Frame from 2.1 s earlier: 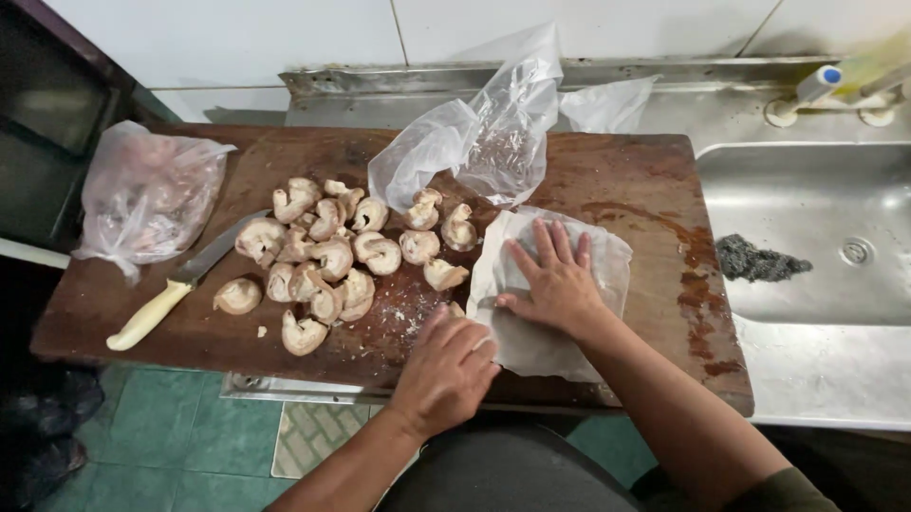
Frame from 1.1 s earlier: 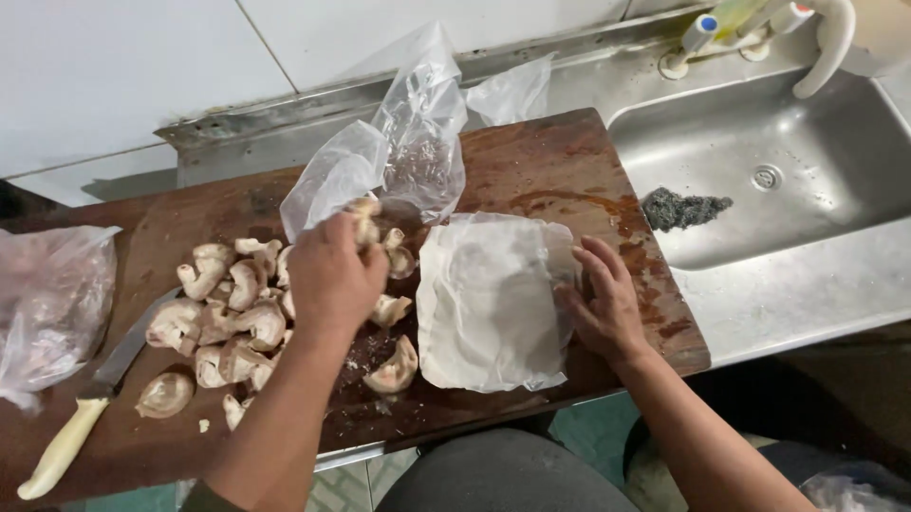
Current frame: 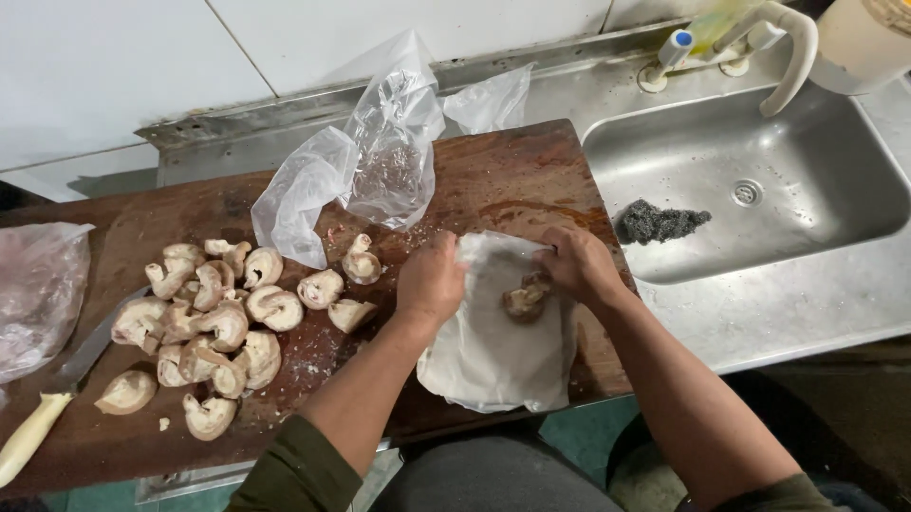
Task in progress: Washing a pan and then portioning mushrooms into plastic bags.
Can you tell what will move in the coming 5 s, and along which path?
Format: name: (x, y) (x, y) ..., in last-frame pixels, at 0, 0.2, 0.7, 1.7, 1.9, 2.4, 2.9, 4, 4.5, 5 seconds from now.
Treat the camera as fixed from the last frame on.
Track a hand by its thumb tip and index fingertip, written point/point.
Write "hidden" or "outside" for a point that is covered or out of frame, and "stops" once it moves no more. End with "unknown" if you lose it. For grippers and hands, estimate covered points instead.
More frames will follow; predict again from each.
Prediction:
crumpled translucent plastic sheet: (302, 192) (302, 192) (302, 192) (302, 192) (302, 192) (302, 192) (302, 192) (299, 195) (386, 255) (324, 197)
knobbly mushroom piece: (525, 297) (525, 297) (525, 297) (516, 270) (520, 268) (531, 265) stops
stemmed mushroom piece: (362, 260) (362, 260) (373, 270) (488, 260) (494, 253) (495, 265) stops
wedge-shaped mushroom piece: (350, 314) (350, 314) (350, 314) (350, 314) (350, 314) (372, 315) (472, 332) (449, 254) (469, 246) (469, 246)
round mushroom cap: (320, 289) (320, 289) (320, 289) (320, 289) (320, 289) (320, 289) (320, 289) hidden (424, 317) (543, 304)
left hand: (463, 262)/(450, 243) (447, 252)/(448, 234) (381, 277)/(367, 232) (487, 268)/(480, 244) (482, 270)/(489, 242) (367, 334)/(361, 308) (459, 360)/(462, 324) (328, 285)/(344, 258) (413, 320)/(407, 300) (340, 273)/(326, 249)
right hand: (538, 252)/(542, 243) (531, 253)/(545, 251) (559, 277)/(576, 245) (528, 267)/(521, 255) (514, 287)/(515, 274) (526, 341)/(522, 321) (463, 343)/(465, 319) (468, 280)/(461, 243) (419, 338)/(416, 299) (537, 313)/(548, 295)

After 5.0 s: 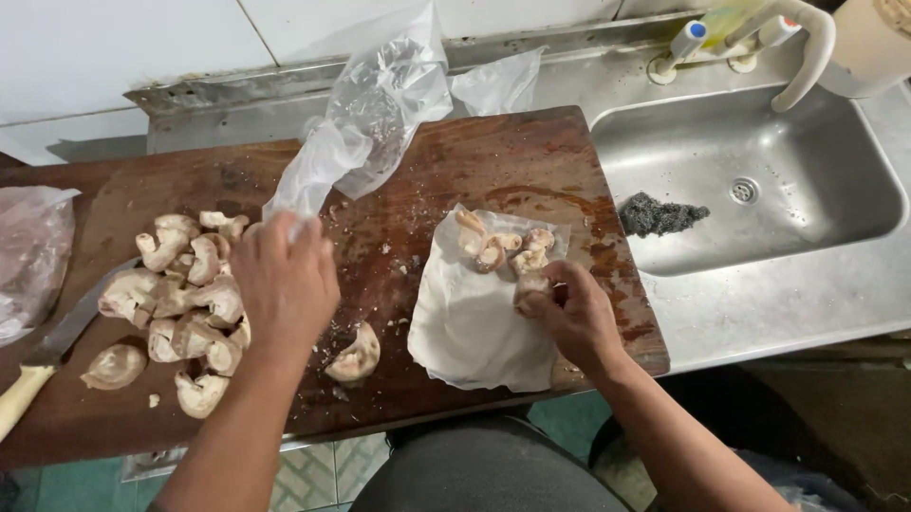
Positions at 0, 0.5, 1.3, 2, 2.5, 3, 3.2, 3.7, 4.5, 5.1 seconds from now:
crumpled translucent plastic sheet: (313, 174) (307, 194) stops
round mushroom cap: (534, 289) (522, 302) hidden hidden hidden (513, 303) stops
large curved mushroom piece: (354, 354) (368, 303) (467, 285) (465, 284) (474, 277) (495, 254) (483, 260) (485, 264) (473, 278) (472, 277)
curled mushroom piece: (261, 287) (261, 287) (261, 287) (297, 281) (450, 262) (440, 261) (435, 260) (425, 259) stops
left hand: (329, 250)/(315, 226) (378, 321)/(361, 295) (339, 293)/(334, 271) (281, 298)/(288, 260) (443, 272)/(453, 241) (478, 265)/(478, 258) (474, 265)/(467, 246) (484, 277)/(482, 254) (453, 293)/(454, 262) (452, 286)/(454, 258)
right hand: (529, 297)/(540, 279) (528, 300)/(534, 280) (493, 308)/(480, 277) (468, 310)/(462, 279) (480, 284)/(482, 276) (510, 239)/(509, 223) (497, 244)/(493, 223) (505, 273)/(497, 253) (489, 272)/(494, 265) (481, 296)/(479, 266)

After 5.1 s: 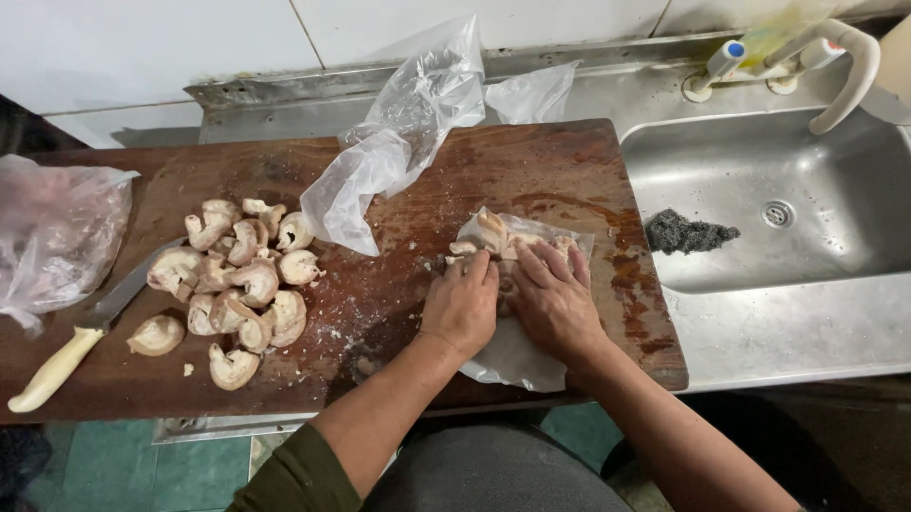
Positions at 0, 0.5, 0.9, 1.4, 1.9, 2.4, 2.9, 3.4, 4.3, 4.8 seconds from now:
curved mushroom piece: (253, 333) (253, 333) (243, 328) (447, 328) (523, 355) stops
curled mushroom cap: (228, 313) (228, 313) (228, 313) (228, 313) (241, 301) (257, 288) (490, 331) (486, 338) stops
left hand: (486, 287)/(490, 259) (313, 322)/(303, 301) (214, 332)/(203, 307) (287, 332)/(287, 293) (256, 288)/(261, 265) (242, 291)/(249, 276) (485, 322)/(486, 315) (475, 317)/(473, 298) (471, 303)/(482, 297) (468, 303)/(484, 288)
right hand: (514, 299)/(514, 269) (476, 297)/(479, 271) (261, 351)/(261, 318) (435, 342)/(445, 314) (532, 348)/(546, 338) (528, 373)/(545, 349) (511, 362)/(524, 324) (511, 291)/(515, 275) (509, 278)/(504, 259) (514, 274)/(511, 248)

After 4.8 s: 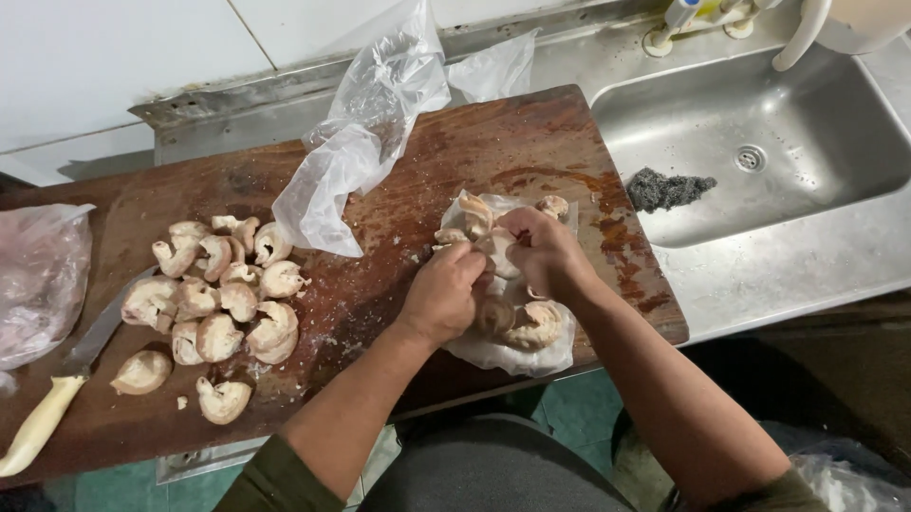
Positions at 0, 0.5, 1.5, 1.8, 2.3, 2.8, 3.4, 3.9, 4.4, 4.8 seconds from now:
large curved mushroom piece: (497, 252) (499, 258) (505, 271) stops
crescent mushroom piece: (223, 400) (223, 400) (223, 400) (223, 400) (271, 375) (444, 312) (475, 288) stops
wide mushroom cap: (272, 331) (272, 331) (272, 331) (272, 331) (272, 331) (272, 331) (272, 331) (281, 342) (467, 329) (460, 332)
left hand: (470, 286)/(483, 268) (479, 266)/(486, 251) (425, 301)/(419, 282) (325, 402)/(319, 387) (265, 392)/(244, 374) (420, 315)/(415, 287) (449, 295)/(441, 292) (271, 338)/(265, 319) (462, 320)/(454, 302) (404, 238)/(380, 220)
right hand: (511, 251)/(504, 225) (521, 258)/(510, 244) (533, 235)/(526, 235) (493, 271)/(488, 256) (303, 394)/(291, 371) (455, 391)/(452, 359) (449, 412)/(437, 386) (435, 399)/(424, 375) (467, 413)/(461, 386) (477, 420)/(468, 393)

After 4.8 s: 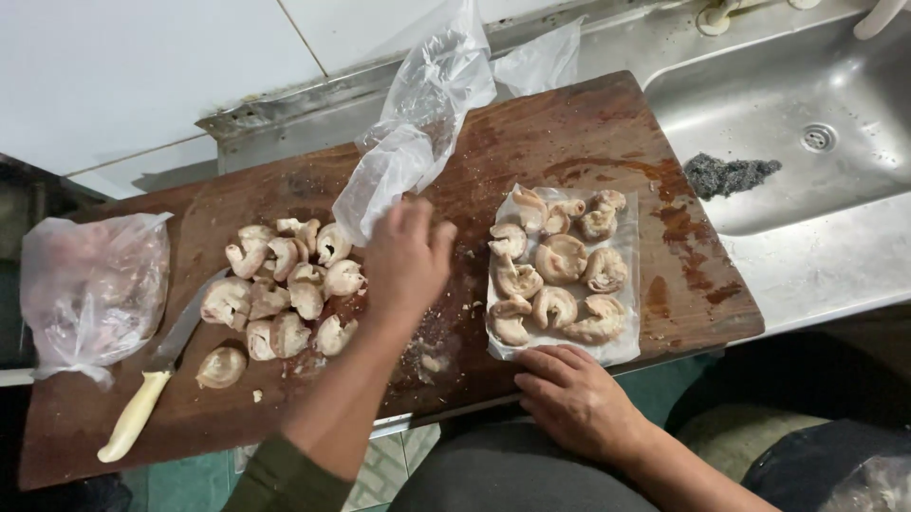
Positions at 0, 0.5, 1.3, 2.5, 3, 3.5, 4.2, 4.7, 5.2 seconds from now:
crumpled translucent plastic sheet: (382, 182) (507, 259) (562, 251) (567, 274) (585, 277) (568, 277) stops
small round mushroom cap: (343, 279) (343, 279) (343, 279) (343, 279) (343, 279) (350, 280) (533, 215) stops
split mushroom cap: (333, 243) (333, 243) (333, 243) (333, 243) (333, 243) (333, 243) (333, 243) (363, 234) (597, 206)
left hand: (453, 226)/(428, 209) (553, 320)/(550, 307) (517, 241)/(509, 235) (564, 305)/(552, 236) (539, 295)/(528, 273) (348, 280)/(337, 262) (503, 196)/(487, 183) (369, 239)/(365, 233) (555, 209)/(556, 192)
right hand: (528, 408)/(519, 380) (539, 280)/(523, 244) (609, 275)/(655, 202) (549, 264)/(560, 202) (532, 263)/(528, 204) (544, 281)/(558, 215) (560, 314)/(570, 252) (572, 299)/(578, 254) (603, 209)/(613, 187)

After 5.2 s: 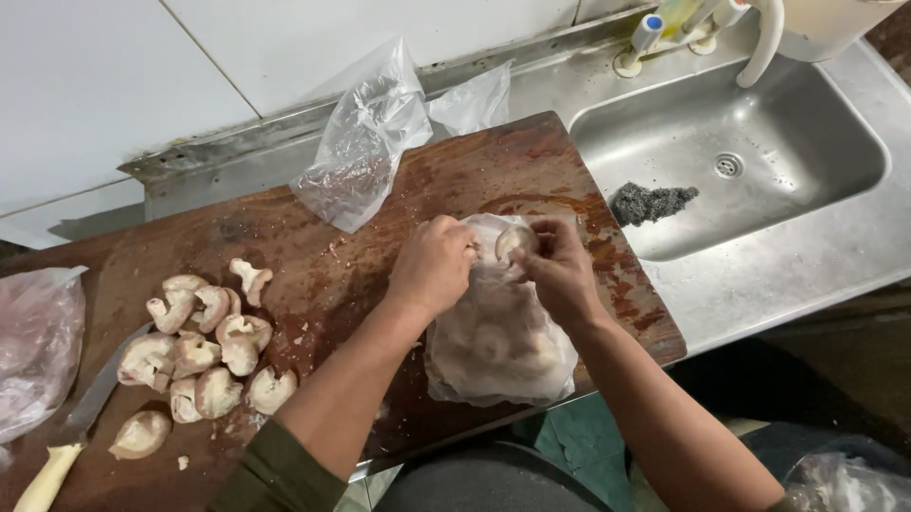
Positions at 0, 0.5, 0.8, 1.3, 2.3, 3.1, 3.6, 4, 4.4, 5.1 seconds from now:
split mushroom cap: (515, 245) (494, 251) stops
narrow mushroom piece: (252, 279) (252, 279) (268, 275) (469, 342) (535, 242) (505, 236) (511, 244) (516, 236) (521, 239) (533, 247)
notched mushroom cap: (270, 391) (270, 391) (270, 391) (270, 391) (270, 391) (249, 395) (263, 384) (446, 293) stops
pale mushroom cap: (218, 393) (218, 393) (218, 393) (218, 393) (218, 393) (218, 393) (218, 393) (218, 393) (218, 393) (440, 346)
left hand: (472, 252)/(473, 236) (360, 253)/(358, 254) (253, 284)/(255, 276) (448, 356)/(458, 332) (533, 228)/(531, 216) (256, 439)/(241, 404) (263, 393)/(249, 394) (443, 290)/(431, 284) (340, 319)/(338, 303) (358, 364)/(360, 333)
right hand: (516, 249)/(526, 227) (496, 255)/(515, 230) (472, 290)/(478, 267) (477, 341)/(478, 314) (531, 258)/(546, 247) (509, 257)/(507, 240) (518, 259)/(519, 236) (518, 268)/(512, 240) (517, 266)/(507, 242) (435, 350)/(430, 325)

